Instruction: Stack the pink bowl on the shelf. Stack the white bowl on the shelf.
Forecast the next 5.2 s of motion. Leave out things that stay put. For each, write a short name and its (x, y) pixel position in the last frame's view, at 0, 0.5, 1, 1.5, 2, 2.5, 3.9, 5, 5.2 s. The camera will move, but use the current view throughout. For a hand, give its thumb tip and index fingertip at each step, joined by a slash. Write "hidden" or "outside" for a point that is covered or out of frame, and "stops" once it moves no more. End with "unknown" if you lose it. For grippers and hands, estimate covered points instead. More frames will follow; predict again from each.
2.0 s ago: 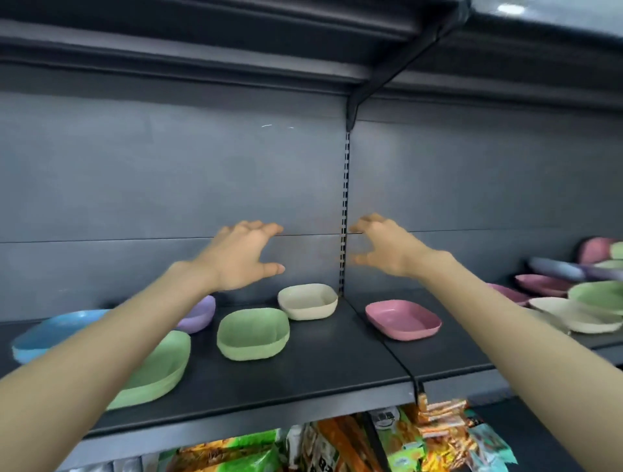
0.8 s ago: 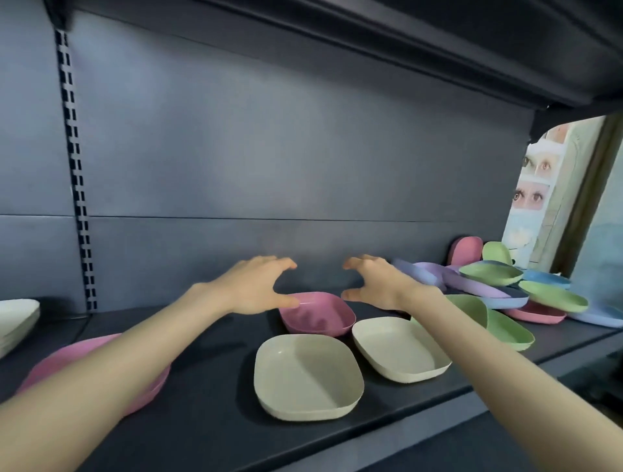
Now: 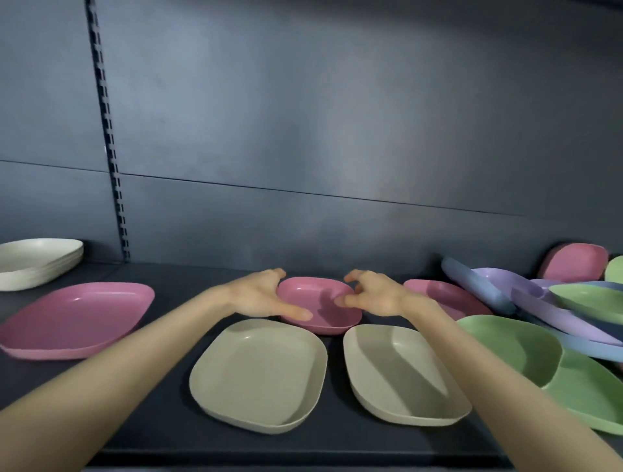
pink bowl: (319, 304) (272, 250) (60, 232) (29, 297) (44, 314) (54, 318) (77, 313) stops
white bowl: (259, 374) (259, 374) (259, 374) (259, 374) (259, 374) (259, 374) (259, 373) (24, 252) outside
left hand: (311, 312)/(288, 275) (255, 275)/(234, 225) (44, 264)/(39, 222) outside/(11, 284) (17, 341)/(9, 315) outside/(35, 326) (222, 417)/(221, 352) outside outside
right hand: (333, 297)/(344, 277) (300, 248)/(312, 223) (98, 252)/(112, 212) (59, 316)/(103, 271) (70, 325)/(78, 289) (59, 333)/(95, 304) (295, 431)/(310, 381) (27, 279)/(72, 247) outside/(38, 232)

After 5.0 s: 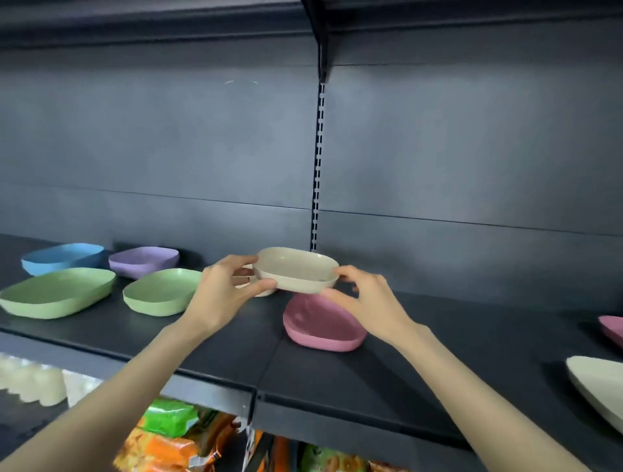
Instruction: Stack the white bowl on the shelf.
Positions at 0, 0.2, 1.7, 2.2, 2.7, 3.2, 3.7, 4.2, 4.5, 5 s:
white bowl: (296, 270) (264, 255) (262, 277) stops
white bowl: (599, 387) (599, 387) (599, 387) (599, 387) (599, 387) (599, 387) (599, 387) outside outside (576, 327)
left hand: (276, 281)/(260, 255) (241, 264)/(231, 242) (247, 265)/(253, 248) (360, 243)/(367, 208) (553, 310)/(545, 252) (594, 302)/(579, 255) outside/(607, 315) outside/(595, 365) outside/(617, 384) outside/(571, 314)
right hand: (321, 289)/(330, 267) (281, 269)/(293, 255) (290, 265)/(301, 245) (429, 246)/(436, 214) outside outside outside outside outside outside

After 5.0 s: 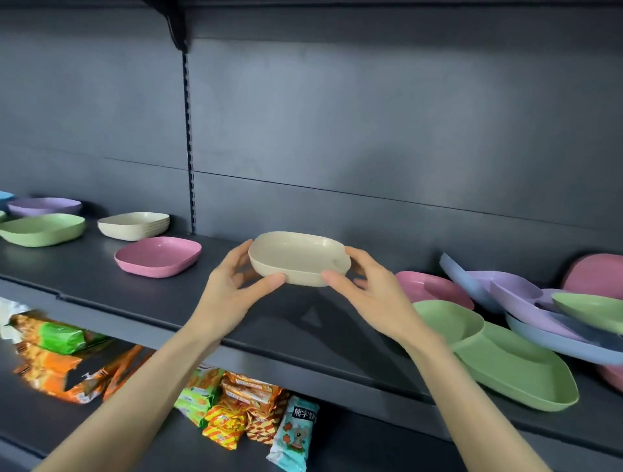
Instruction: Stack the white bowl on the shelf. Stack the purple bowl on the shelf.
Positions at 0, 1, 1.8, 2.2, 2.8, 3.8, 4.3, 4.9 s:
white bowl: (299, 258) (81, 191) (144, 210) (147, 224) (149, 225) hidden hidden hidden
left hand: (280, 276)/(261, 239) (20, 195)/(22, 173) (97, 212)/(106, 202) (88, 220)/(109, 219) (84, 219)/(110, 221) (181, 188)/(205, 160) (302, 229)/(328, 191) (416, 260)/(431, 235)
right hand: (322, 272)/(334, 246) (63, 190)/(84, 177) (120, 207)/(145, 212) (118, 219)/(150, 225) (101, 216)/(153, 231) (234, 196)/(263, 169) (388, 249)/(416, 222) (472, 278)/(489, 259)

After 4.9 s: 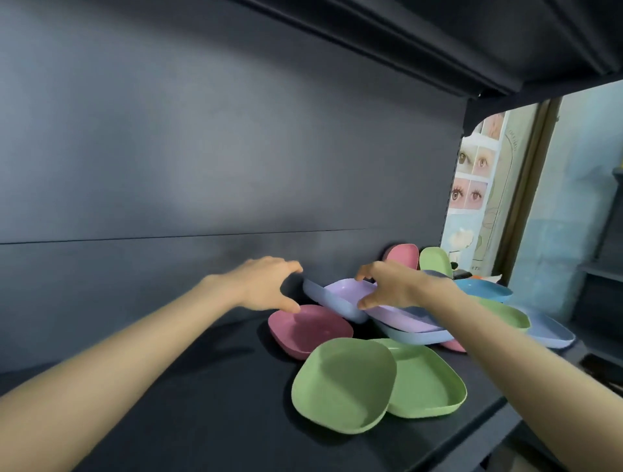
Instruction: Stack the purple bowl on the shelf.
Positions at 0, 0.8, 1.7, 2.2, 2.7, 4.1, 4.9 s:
purple bowl: (401, 318) (392, 319) (417, 273) (357, 313) hidden hidden hidden
left hand: (302, 306)/(302, 268) (384, 320)/(385, 289) (389, 297)/(387, 286) (315, 355)/(234, 293) unknown
right hand: (356, 305)/(356, 278) (381, 301)/(371, 290) (387, 253)/(366, 246) (332, 301)/(283, 247) unknown

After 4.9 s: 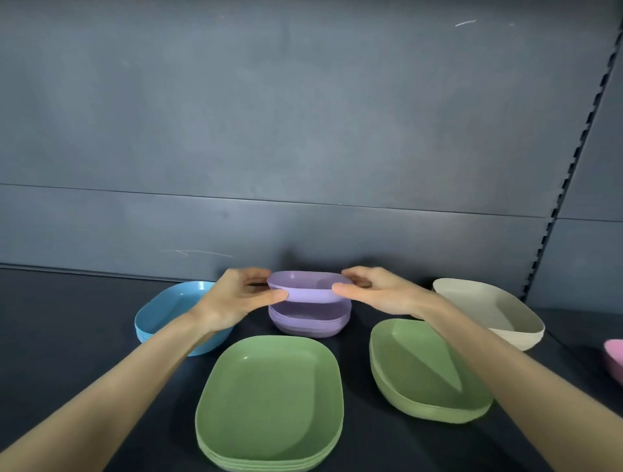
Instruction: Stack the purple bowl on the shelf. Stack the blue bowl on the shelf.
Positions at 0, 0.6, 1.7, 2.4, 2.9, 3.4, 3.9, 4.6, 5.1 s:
purple bowl: (310, 286) (309, 299) (339, 307) stops
left hand: (283, 295)/(278, 279) (297, 320)/(265, 311) outside outside outside outside outside outside outside
right hand: (330, 287)/(335, 273) (329, 314)/(340, 280) outside outside outside outside outside outside outside

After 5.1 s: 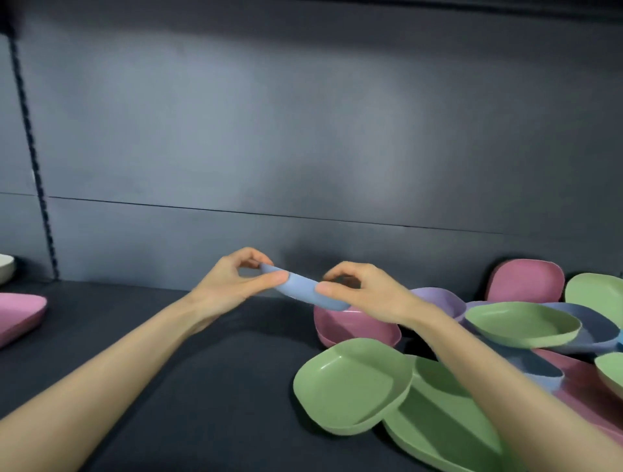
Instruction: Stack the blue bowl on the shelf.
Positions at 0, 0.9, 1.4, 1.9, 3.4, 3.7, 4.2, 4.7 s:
pale blue bowl: (305, 288) outside outside outside outside outside outside outside
left hand: (287, 275)/(276, 268) outside outside outside outside outside outside outside
right hand: (313, 284)/(319, 282) outside outside outside outside outside outside outside

